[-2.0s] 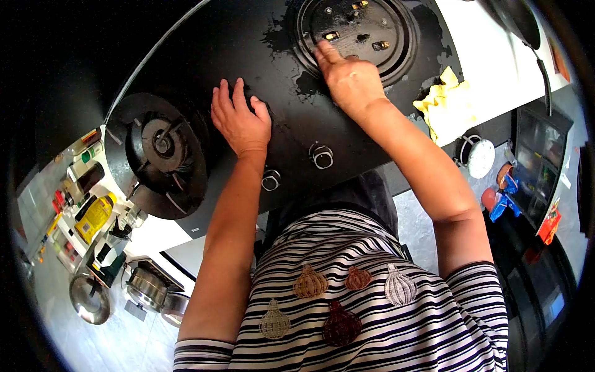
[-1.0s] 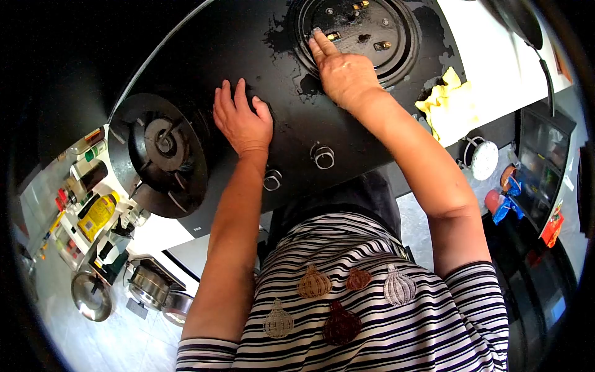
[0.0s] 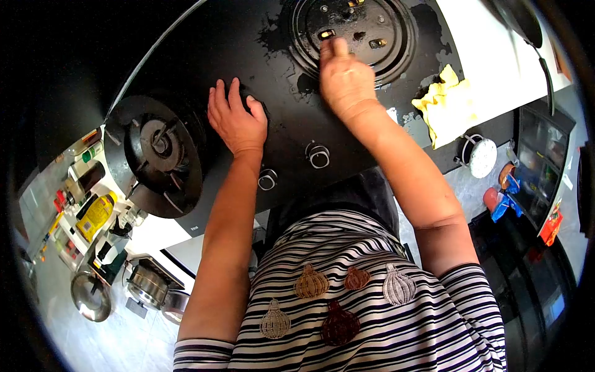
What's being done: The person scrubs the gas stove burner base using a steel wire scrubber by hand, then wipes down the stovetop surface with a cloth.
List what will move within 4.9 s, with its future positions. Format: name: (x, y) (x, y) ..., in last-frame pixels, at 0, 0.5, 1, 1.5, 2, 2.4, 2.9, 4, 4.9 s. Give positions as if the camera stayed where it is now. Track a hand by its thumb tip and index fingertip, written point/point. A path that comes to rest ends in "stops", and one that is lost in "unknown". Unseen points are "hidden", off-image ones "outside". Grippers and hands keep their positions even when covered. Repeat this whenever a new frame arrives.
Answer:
steel wire scrubber: (337, 69) (337, 71) (337, 73) (331, 64) (341, 72) (348, 78) (348, 76) (406, 32) outside
right hand: (333, 63)/(329, 44) (341, 55)/(336, 35) (345, 59)/(344, 39) (342, 55)/(346, 29) (347, 65)/(345, 39) (362, 73)/(353, 49) (361, 64)/(348, 41) (411, 40)/(407, 25) outside

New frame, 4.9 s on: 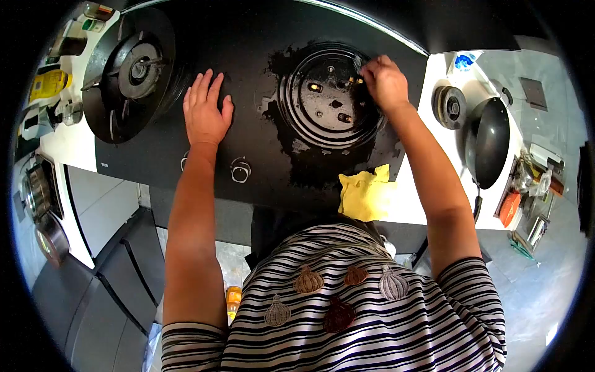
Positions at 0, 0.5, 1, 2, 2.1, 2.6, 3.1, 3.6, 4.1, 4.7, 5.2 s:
steel wire scrubber: (360, 65) (349, 54) (339, 57) (328, 57) (316, 62) (303, 80) (312, 68) (320, 58) (394, 99) (382, 128) (365, 149)
right hand: (365, 70)/(367, 67) (348, 56)/(346, 45) (350, 57)/(337, 53) (342, 52)/(327, 52) (328, 55)/(315, 54) (315, 66)/(300, 71) (302, 94)/(296, 97) (339, 53)/(322, 51) (374, 69)/(367, 65) (374, 95)/(376, 90) (369, 114)/(372, 114)

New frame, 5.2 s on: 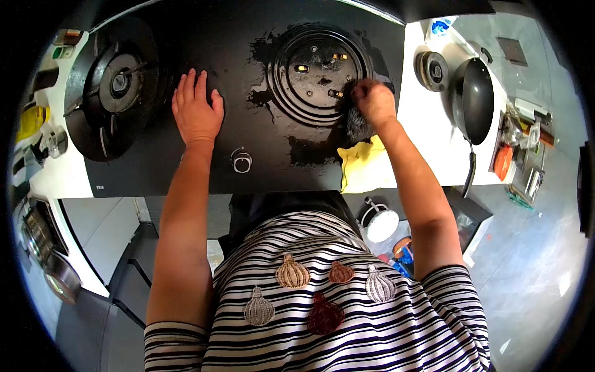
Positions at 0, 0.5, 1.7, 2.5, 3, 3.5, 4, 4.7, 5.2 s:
steel wire scrubber: (358, 121) (330, 136) (288, 111) (290, 117) (273, 116) (270, 114) (279, 124) (276, 122) (284, 129)
right hand: (357, 87)/(359, 86) (336, 113)/(348, 99) (297, 107)/(292, 91) (300, 85)/(304, 82) (287, 81)/(289, 69) (285, 79)/(292, 68) (282, 94)/(294, 76) (279, 91)/(293, 68) (289, 99)/(308, 82)

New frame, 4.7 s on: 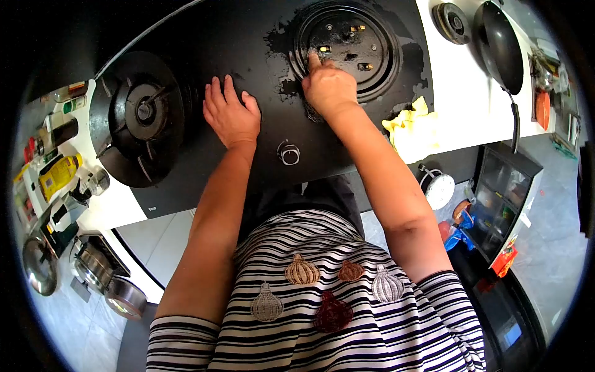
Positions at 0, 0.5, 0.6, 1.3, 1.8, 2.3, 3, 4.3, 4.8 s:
steel wire scrubber: (312, 108) (322, 113) (323, 110) (326, 120) (341, 117) (341, 115) (337, 124) (362, 48) (358, 56)
right hand: (307, 77)/(314, 51) (319, 82)/(333, 61) (322, 74)/(337, 54) (325, 86)/(340, 67) (342, 86)/(358, 65) (340, 82)/(358, 61) (335, 98)/(341, 74) (367, 48)/(361, 41) (368, 49)/(351, 43)

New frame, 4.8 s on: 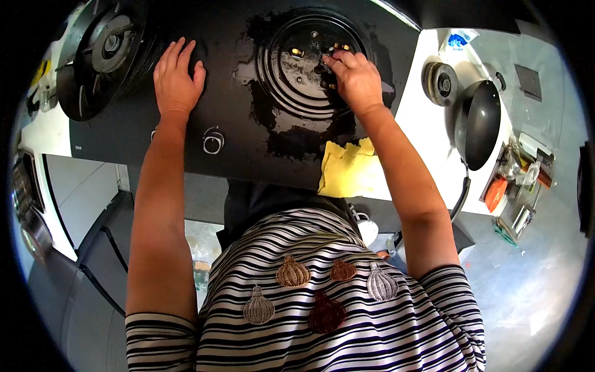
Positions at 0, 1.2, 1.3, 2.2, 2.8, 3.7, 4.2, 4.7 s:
steel wire scrubber: (328, 73) (328, 82) (326, 80) (334, 74) (346, 85) (326, 45) (335, 40) (328, 33)
right hand: (341, 70)/(327, 58) (343, 75)/(328, 63) (339, 72)/(322, 59) (346, 68)/(329, 48) (362, 80)/(347, 59) (326, 34)/(319, 31) (329, 36)/(326, 31) (323, 23)/(320, 19)

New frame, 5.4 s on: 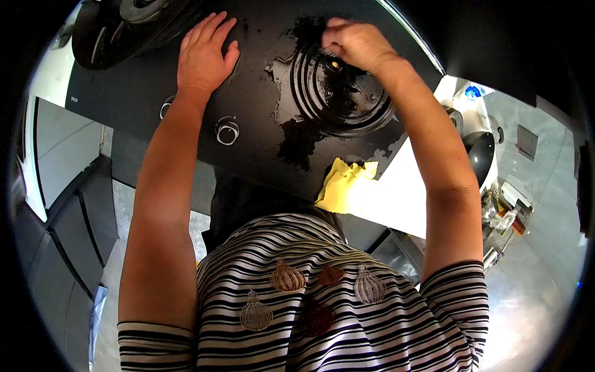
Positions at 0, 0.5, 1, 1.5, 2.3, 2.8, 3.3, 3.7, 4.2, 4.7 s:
steel wire scrubber: (335, 58) (326, 75) (322, 80) (387, 83) (351, 138) (314, 137) (289, 78) (296, 92) (292, 85) (287, 78)
right hand: (342, 42)/(337, 40) (332, 55)/(322, 54) (328, 58)/(315, 58) (389, 62)/(384, 54) (367, 116)/(375, 114) (333, 120)/(344, 123) (306, 71)/(313, 66) (307, 86)/(313, 77) (314, 71)/(318, 62) (307, 70)/(312, 67)

